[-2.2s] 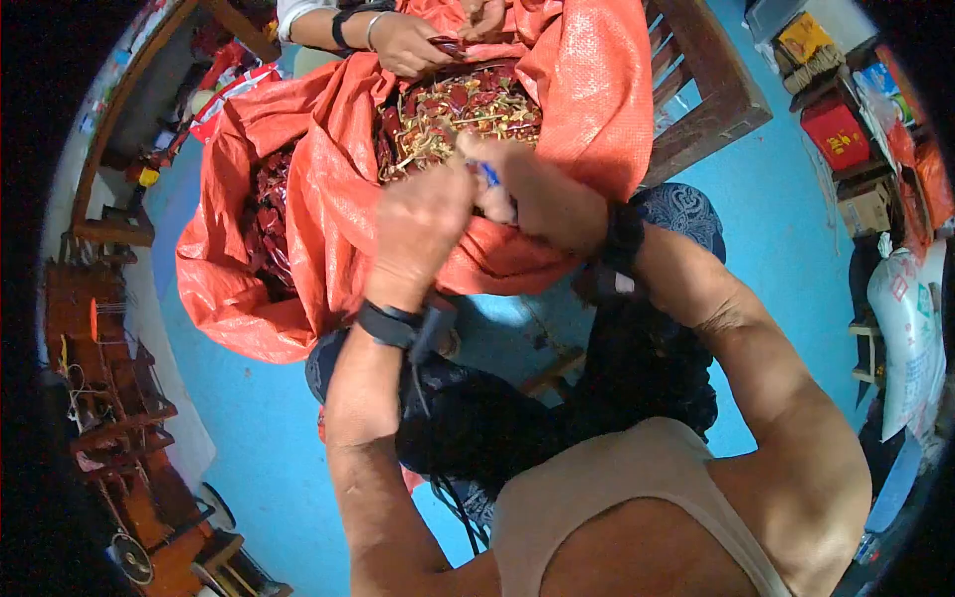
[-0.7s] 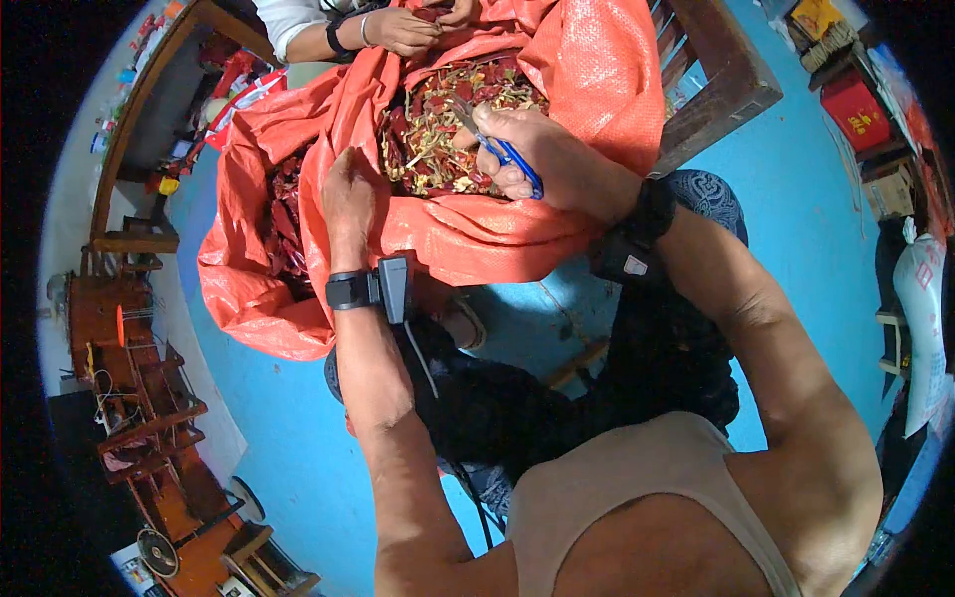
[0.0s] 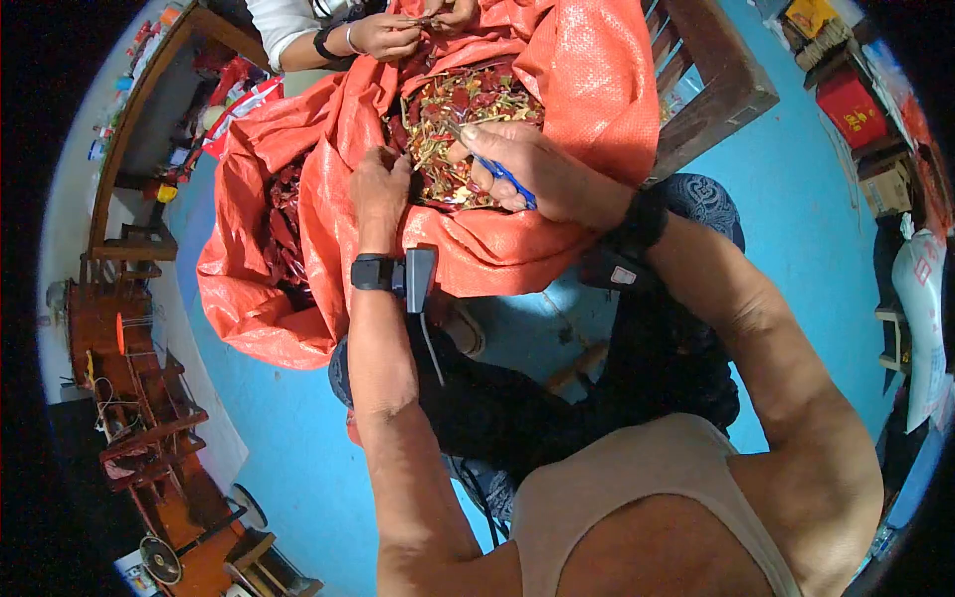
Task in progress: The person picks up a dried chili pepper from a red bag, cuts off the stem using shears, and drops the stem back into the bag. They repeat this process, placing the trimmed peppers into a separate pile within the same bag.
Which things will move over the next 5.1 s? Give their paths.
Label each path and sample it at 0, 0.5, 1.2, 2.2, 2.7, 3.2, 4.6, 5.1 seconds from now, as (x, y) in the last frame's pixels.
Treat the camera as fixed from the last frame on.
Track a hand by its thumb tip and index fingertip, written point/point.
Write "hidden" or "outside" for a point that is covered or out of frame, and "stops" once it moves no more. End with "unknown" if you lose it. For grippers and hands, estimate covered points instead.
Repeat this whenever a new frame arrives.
blue-handled shears: (489, 164) (489, 130) (483, 157) (490, 181) (499, 113) (508, 115) (495, 135) (507, 110)
dried red chili pepper: hidden (406, 132) (446, 188) (426, 219) hidden hidden hidden hidden
dried red chili pepper: hidden hidden hidden hidden hidden (399, 138) (460, 159) (472, 149)
left hand: (404, 157)/(390, 159) (397, 150)/(396, 144) (457, 190)/(448, 181) (410, 234)/(433, 230) (346, 157)/(322, 142) (389, 142)/(390, 131) (464, 163)/(479, 157) (482, 152)/(495, 169)
right hand: (470, 127)/(457, 165) (457, 150)/(478, 175) (465, 181)/(502, 197) (462, 206)/(501, 222) (469, 135)/(487, 159) (473, 146)/(498, 156) (458, 150)/(475, 152) (472, 113)/(480, 144)

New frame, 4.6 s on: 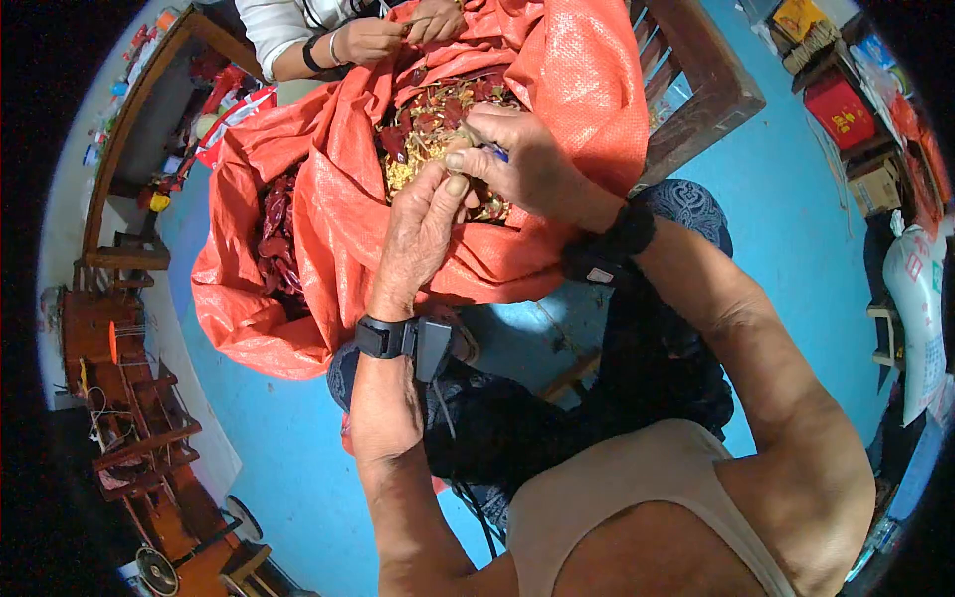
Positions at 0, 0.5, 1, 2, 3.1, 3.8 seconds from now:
blue-handled shears: (488, 145) (500, 120) (523, 94) (510, 117) (466, 140) (466, 162)
dried red chili pepper: hidden hidden hidden (404, 117) (400, 146) (405, 163)
left hand: (457, 172)/(472, 166) (475, 161)/(488, 178) (397, 155)/(391, 147) (402, 145)/(388, 124) (408, 155)/(395, 137) (399, 169)/(395, 144)
right hand: (452, 159)/(468, 161) (465, 123)/(473, 153) (488, 94)/(493, 118) (488, 125)/(496, 130) (452, 162)/(458, 133) (462, 180)/(473, 154)

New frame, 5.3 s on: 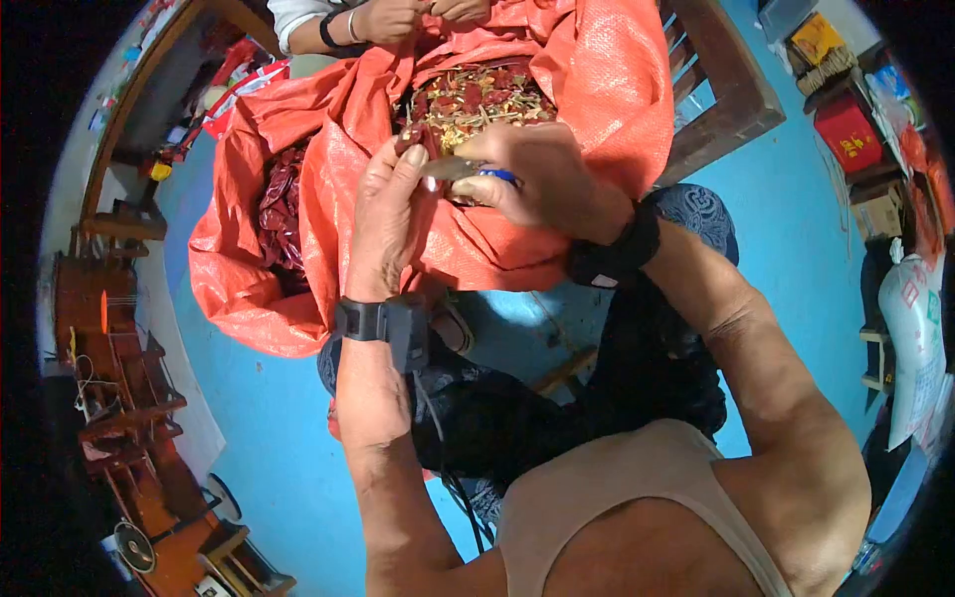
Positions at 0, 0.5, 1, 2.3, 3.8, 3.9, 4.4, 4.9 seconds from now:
blue-handled shears: (475, 170) (480, 146) (481, 159) (482, 156) (473, 149) (469, 158) (475, 146) (472, 149)
dried red chili pepper: (418, 145) (421, 151) (431, 167) (434, 157) (402, 142) (408, 144) (419, 142) (421, 141)
left hand: (420, 152)/(435, 133) (422, 155)/(419, 132) (424, 171)/(432, 151) (439, 163)/(450, 147) (397, 154)/(389, 120) (406, 155)/(394, 123) (420, 154)/(406, 135) (421, 148)/(410, 136)
right hand: (460, 192)/(465, 160) (471, 159)/(493, 144) (483, 175)/(490, 150) (487, 168)/(495, 148) (466, 175)/(468, 144) (462, 185)/(467, 146) (470, 168)/(480, 135) (457, 159)/(476, 159)

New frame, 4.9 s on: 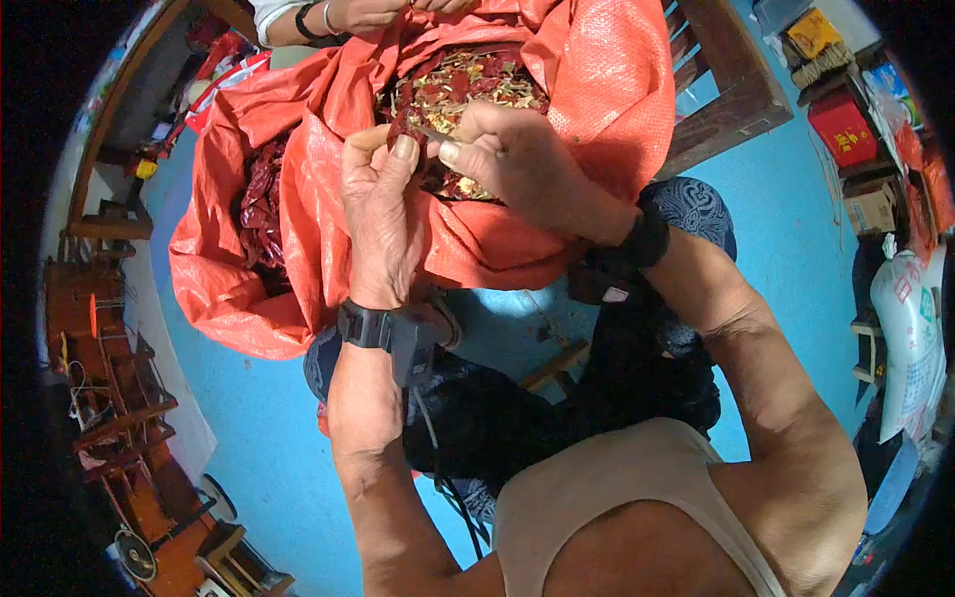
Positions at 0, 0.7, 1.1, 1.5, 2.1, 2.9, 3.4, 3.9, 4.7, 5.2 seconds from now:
blue-handled shears: (460, 142) (471, 134) (471, 143) (470, 142) (468, 142) (494, 69) (503, 59) (481, 100) (485, 128) (516, 86)
dried red chili pepper: (404, 133) (412, 132) (423, 145) (416, 138) (410, 137) hidden hidden hidden hidden hidden
left hand: (405, 141)/(393, 128) (406, 145)/(399, 129) (410, 153)/(410, 141) (400, 154)/(401, 133) (396, 147)/(390, 132) (250, 159)/(239, 157) (435, 154)/(443, 138) (411, 133)/(414, 126) (432, 147)/(427, 122) (473, 142)/(462, 133)
right hand: (444, 152)/(465, 152) (458, 158)/(470, 127) (460, 162)/(481, 138) (479, 100)/(477, 105) (460, 162)/(458, 130) (492, 86)/(491, 84) (504, 80)/(502, 77) (477, 115)/(479, 113) (465, 139)/(456, 113) (488, 97)/(483, 82)

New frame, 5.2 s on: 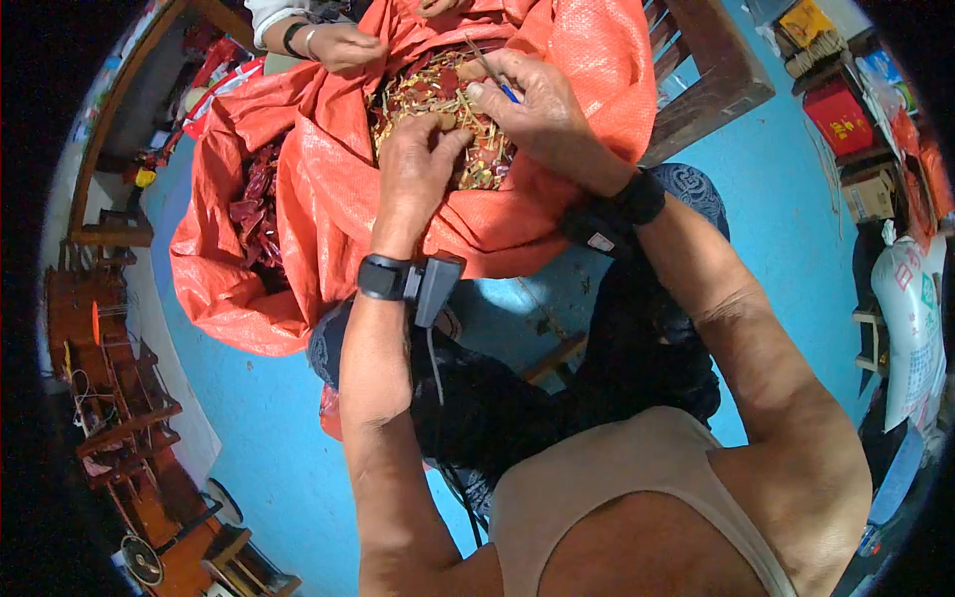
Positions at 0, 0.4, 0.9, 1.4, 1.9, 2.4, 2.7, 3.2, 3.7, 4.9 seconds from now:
blue-handled shears: (497, 79) (493, 102) (498, 84) (502, 87) (513, 72) (543, 50) (543, 62) (499, 98) (509, 82) (494, 88)
dried red chili pepper: hidden hidden hidden hidden hidden hidden (426, 127) (378, 110) hidden hidden
left hand: (460, 135)/(449, 127) (451, 132)/(441, 127) (453, 138)/(430, 106) (472, 129)/(465, 126) (331, 129)/(314, 117) (453, 136)/(446, 121) (432, 131)/(439, 128) (364, 117)/(374, 118) (448, 128)/(455, 133) (275, 224)/(270, 195)
right hand: (470, 91)/(466, 77) (466, 113)/(470, 102) (465, 99)/(480, 104) (466, 99)/(482, 119) (478, 82)/(497, 96) (504, 62)/(510, 65) (511, 69)/(519, 80) (472, 103)/(474, 93) (479, 87)/(484, 89) (460, 95)/(470, 108)

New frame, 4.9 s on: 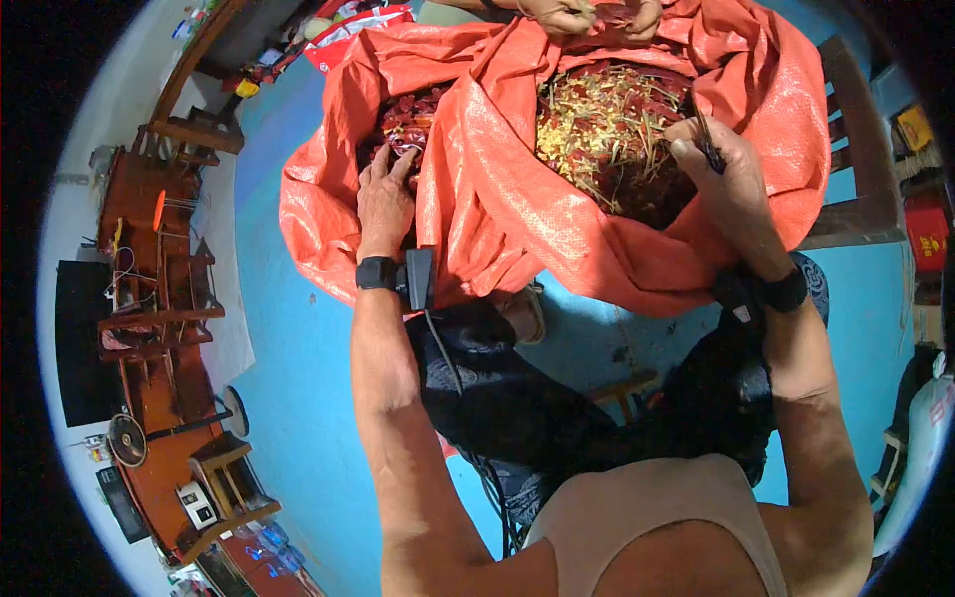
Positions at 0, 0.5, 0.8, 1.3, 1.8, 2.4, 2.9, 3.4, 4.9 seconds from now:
blue-handled shears: (707, 146) (708, 147) (700, 151) (688, 158) (678, 163) (673, 168) (668, 174) (669, 172) (919, 327)
small orange chili piece: hidden hidden hidden hidden hidden hidden hidden (407, 112) (910, 272)
left hand: (409, 179)/(412, 149) (378, 156)/(376, 141) (413, 158)/(401, 145) (394, 147)/(386, 126) (348, 162)/(342, 157) (385, 156)/(390, 145) (392, 147)/(384, 139) (402, 117)/(407, 114) (573, 144)/(565, 129)
right hand: (678, 140)/(676, 153) (671, 144)/(671, 149) (667, 155)/(666, 154) (656, 162)/(657, 160) (647, 162)/(657, 171) (644, 174)/(643, 172) (639, 179)/(640, 175) (642, 169)/(645, 165) (920, 290)/(915, 277)

